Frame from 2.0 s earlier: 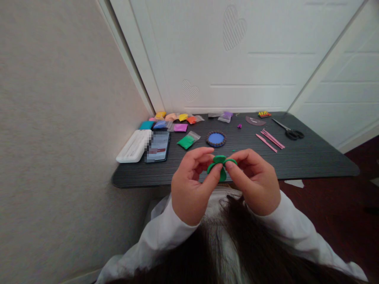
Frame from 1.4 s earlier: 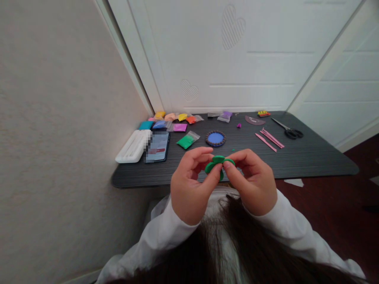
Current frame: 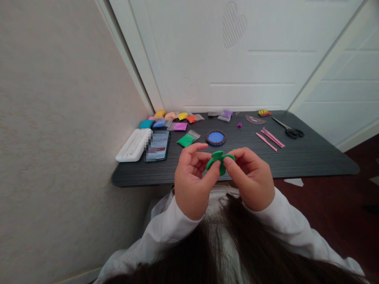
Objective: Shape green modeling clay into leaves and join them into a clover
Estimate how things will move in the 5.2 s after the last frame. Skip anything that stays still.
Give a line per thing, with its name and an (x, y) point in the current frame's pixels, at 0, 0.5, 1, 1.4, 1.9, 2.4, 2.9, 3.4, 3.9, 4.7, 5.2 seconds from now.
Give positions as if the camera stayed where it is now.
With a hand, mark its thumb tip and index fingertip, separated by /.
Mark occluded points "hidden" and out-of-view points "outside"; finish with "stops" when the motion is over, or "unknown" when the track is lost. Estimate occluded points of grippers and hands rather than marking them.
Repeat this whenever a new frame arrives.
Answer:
green clay clover: (220, 160) (223, 163) (219, 160) (208, 154) (218, 153) (231, 165) (228, 168) (218, 163) (227, 169) (222, 173) (222, 172)
left hand: (220, 164)/(208, 148) (223, 167)/(211, 147) (219, 164)/(208, 145) (212, 156)/(205, 149) (218, 159)/(211, 151) (210, 168)/(211, 165) (223, 171)/(225, 166) (214, 173)/(216, 167) (210, 178)/(219, 167) (220, 177)/(219, 162) (222, 175)/(221, 170)
right hand: (226, 161)/(225, 162) (226, 164)/(224, 163) (231, 161)/(227, 153) (224, 160)/(225, 152) (222, 158)/(221, 155) (235, 168)/(238, 162) (233, 171)/(234, 174) (249, 170)/(240, 152) (229, 169)/(233, 155) (224, 174)/(225, 159) (225, 173)/(229, 159)

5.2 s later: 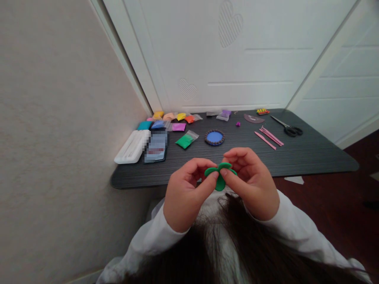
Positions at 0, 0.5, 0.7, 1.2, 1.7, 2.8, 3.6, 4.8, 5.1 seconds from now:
left hand: (219, 175)/(219, 170) (217, 178)/(214, 162) (217, 178)/(214, 161) (217, 176)/(214, 160) (217, 175)/(212, 160) (216, 174)/(211, 158) (215, 176)/(209, 156) (215, 172)/(201, 153) (217, 177)/(208, 162)

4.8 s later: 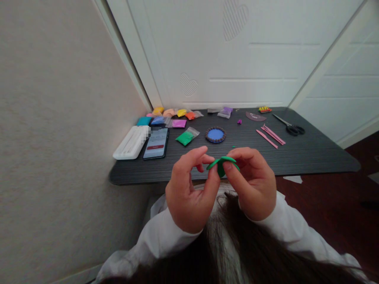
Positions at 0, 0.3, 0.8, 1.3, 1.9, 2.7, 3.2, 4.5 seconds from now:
green clay clover: (223, 164) (224, 167) (231, 178) (231, 186) (223, 172) (216, 165) stops
left hand: (217, 170)/(204, 149) (219, 175)/(213, 159) unknown
right hand: (226, 165)/(228, 161) (227, 169)/(228, 163) (229, 180)/(231, 172) (230, 186)/(232, 176) (226, 176)/(229, 164) (222, 168)/(228, 152) (224, 167)/(230, 148) (222, 168)/(226, 147)

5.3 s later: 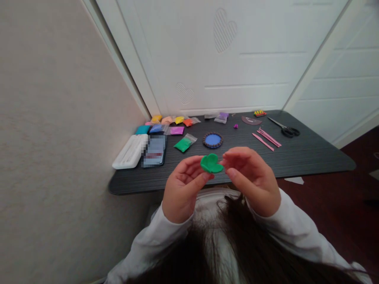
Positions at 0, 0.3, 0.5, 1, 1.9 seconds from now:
green clay clover: (211, 164) (213, 166) (213, 167) (215, 169) (218, 173)
left hand: (211, 174)/(204, 160) (211, 176)/(204, 164) (210, 175)/(204, 164) (213, 178)/(206, 166) (216, 183)/(210, 172)
right hand: (227, 171)/(225, 155) (223, 178)/(217, 170) (222, 183)/(216, 173) (223, 184)/(219, 177) (224, 187)/(217, 180)

